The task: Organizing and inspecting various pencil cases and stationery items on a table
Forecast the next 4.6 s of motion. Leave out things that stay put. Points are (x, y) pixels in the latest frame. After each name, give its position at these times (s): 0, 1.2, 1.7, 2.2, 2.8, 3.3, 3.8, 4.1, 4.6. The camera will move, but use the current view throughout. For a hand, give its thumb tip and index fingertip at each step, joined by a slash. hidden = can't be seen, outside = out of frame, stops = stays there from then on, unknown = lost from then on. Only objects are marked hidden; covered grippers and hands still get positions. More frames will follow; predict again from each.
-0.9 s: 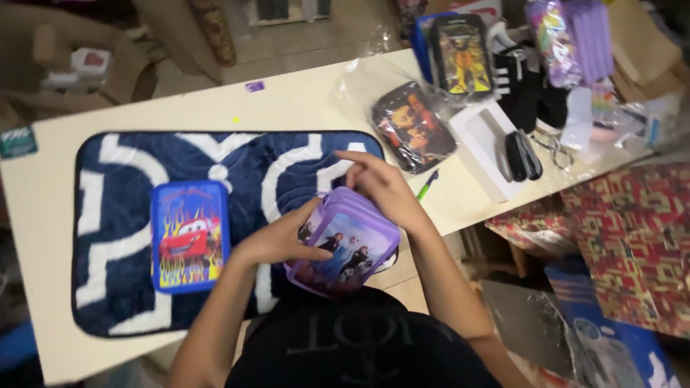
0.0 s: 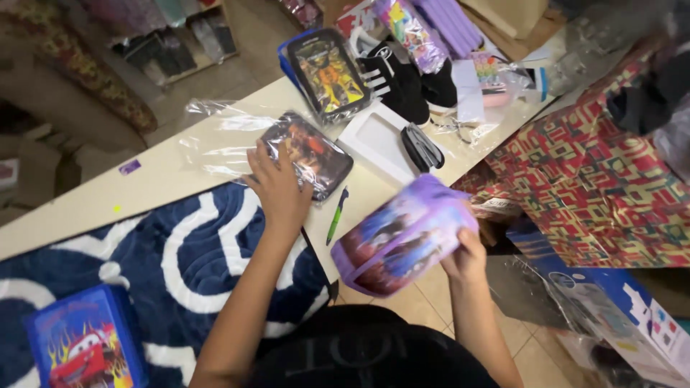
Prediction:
purple Frozen pencil case: (403, 235) (266, 294) (256, 306) (251, 313) (234, 326) (230, 341) (222, 333) (225, 335) (220, 323)
clear plastic bag: (229, 138) (171, 223) (143, 221) (151, 202) (116, 217) (73, 261) (162, 234) (174, 228) (144, 216)
left hand: (306, 187)/(281, 146) (209, 266)/(214, 265) (196, 273)/(202, 270) (182, 283)/(184, 281) (166, 289)/(174, 283) (184, 304)/(182, 296) (158, 315)/(163, 308) (165, 333)/(163, 328) (143, 316)/(147, 307)
right hand: (459, 226)/(455, 195) (248, 259)/(252, 229) (244, 264)/(237, 235) (258, 247)/(269, 232) (268, 250)/(274, 255) (210, 236)/(209, 231) (255, 267)/(257, 266) (258, 284)/(261, 275) (264, 262)/(264, 259)

